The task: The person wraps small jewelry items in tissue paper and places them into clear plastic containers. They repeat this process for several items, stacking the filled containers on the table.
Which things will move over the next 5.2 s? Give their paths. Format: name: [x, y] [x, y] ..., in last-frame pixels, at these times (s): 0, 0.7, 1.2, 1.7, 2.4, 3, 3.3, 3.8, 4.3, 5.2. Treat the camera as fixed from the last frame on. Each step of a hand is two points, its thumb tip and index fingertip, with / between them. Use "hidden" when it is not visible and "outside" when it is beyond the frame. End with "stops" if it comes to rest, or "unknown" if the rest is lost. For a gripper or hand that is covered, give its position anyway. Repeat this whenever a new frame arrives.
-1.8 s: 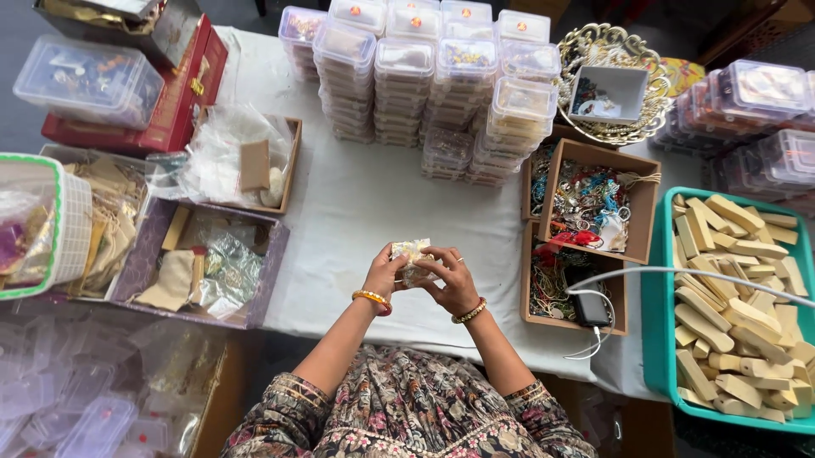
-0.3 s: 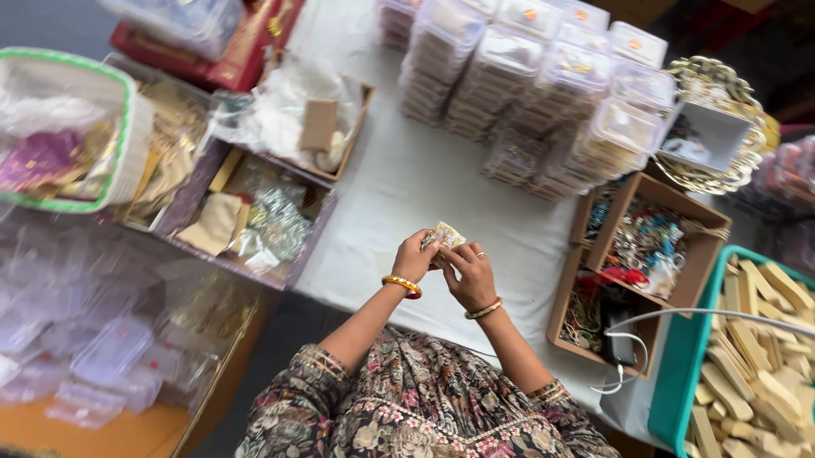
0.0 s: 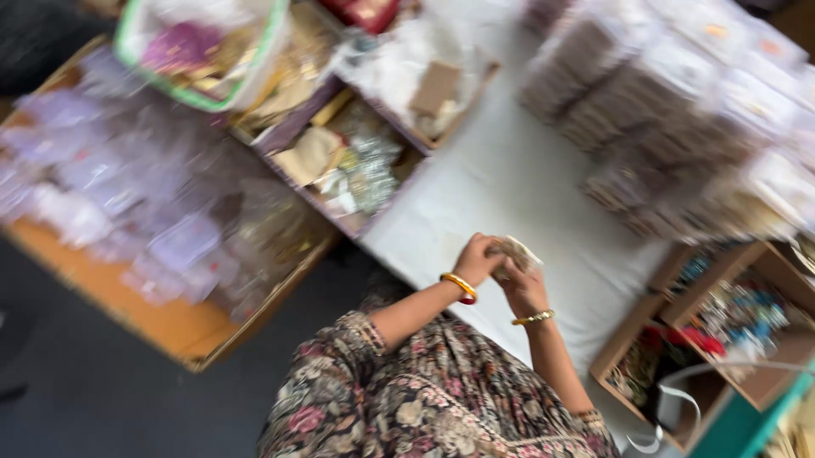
small packet of gold jewelry: [513, 256] [549, 278] [574, 302] [557, 316] [529, 319] [531, 294] [538, 290] [537, 295] [534, 292] [542, 299]
clear plastic container with red sticker: hidden hidden [240, 265] [372, 192] [509, 258] [519, 262] [523, 264] [514, 275] [512, 278] [520, 268]
left hand: [502, 253]/[502, 240] [226, 278]/[228, 283] [228, 266]/[245, 272] [374, 219]/[338, 194] [499, 247]/[548, 235] [495, 266]/[524, 242] [500, 275]/[521, 243] [507, 277]/[513, 256] [512, 274]/[509, 258] [513, 272]/[511, 248]
right hand: [508, 259]/[504, 244] [546, 277]/[547, 271] [570, 301]/[572, 297] [553, 316]/[554, 310] [527, 317]/[531, 308] [526, 294]/[526, 289] [538, 289]/[534, 285] [535, 294]/[533, 290] [530, 293]/[528, 289] [539, 300]/[537, 296]

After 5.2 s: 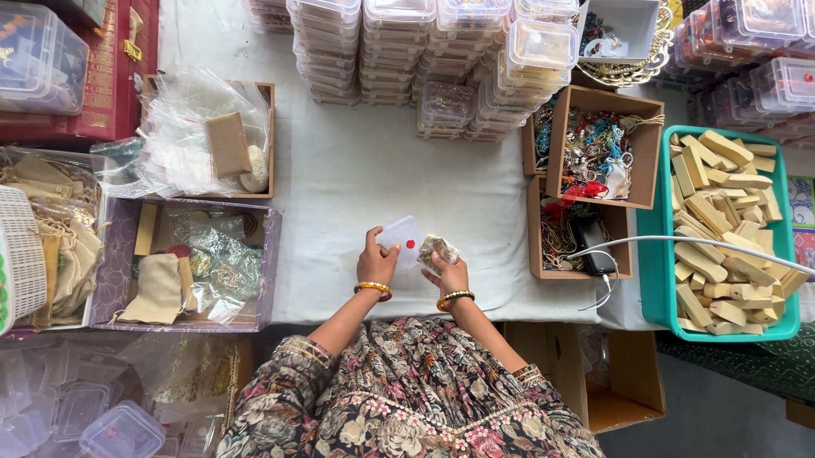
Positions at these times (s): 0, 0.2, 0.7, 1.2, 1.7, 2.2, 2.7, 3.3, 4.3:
small packet of gold jewelry: [437, 251] [444, 243] [445, 249] [449, 234] [430, 238] [409, 246] [411, 243] [410, 250] [394, 254]
left hand: [397, 249]/[381, 231] [395, 263]/[378, 235] [380, 258]/[405, 216] [395, 248]/[398, 227] [391, 229]/[392, 220] [382, 227]/[368, 209] [395, 252]/[407, 236] [396, 254]/[403, 247] [367, 263]/[369, 246]
right hand: [434, 254]/[432, 251] [442, 245]/[441, 240] [441, 251]/[443, 250] [449, 234]/[443, 230] [426, 244]/[429, 237] [413, 251]/[416, 241] [412, 257]/[416, 230] [418, 258]/[417, 246] [403, 274]/[410, 259]

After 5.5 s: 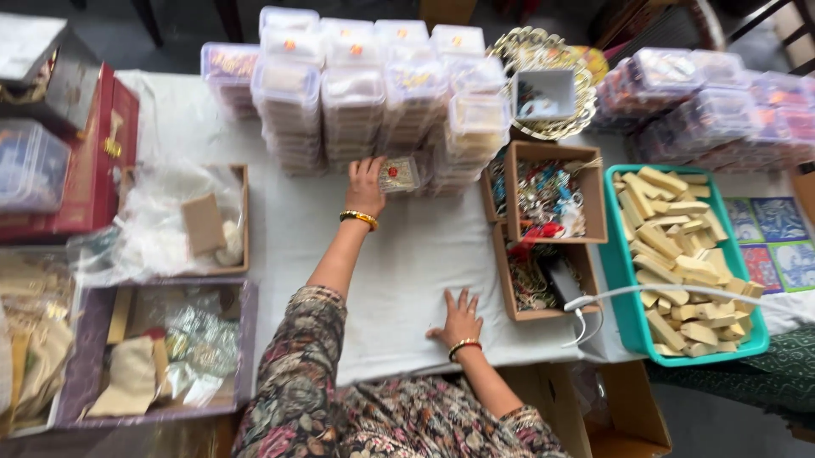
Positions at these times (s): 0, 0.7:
left hand: [384, 192]/[385, 158] [400, 183]/[376, 149]

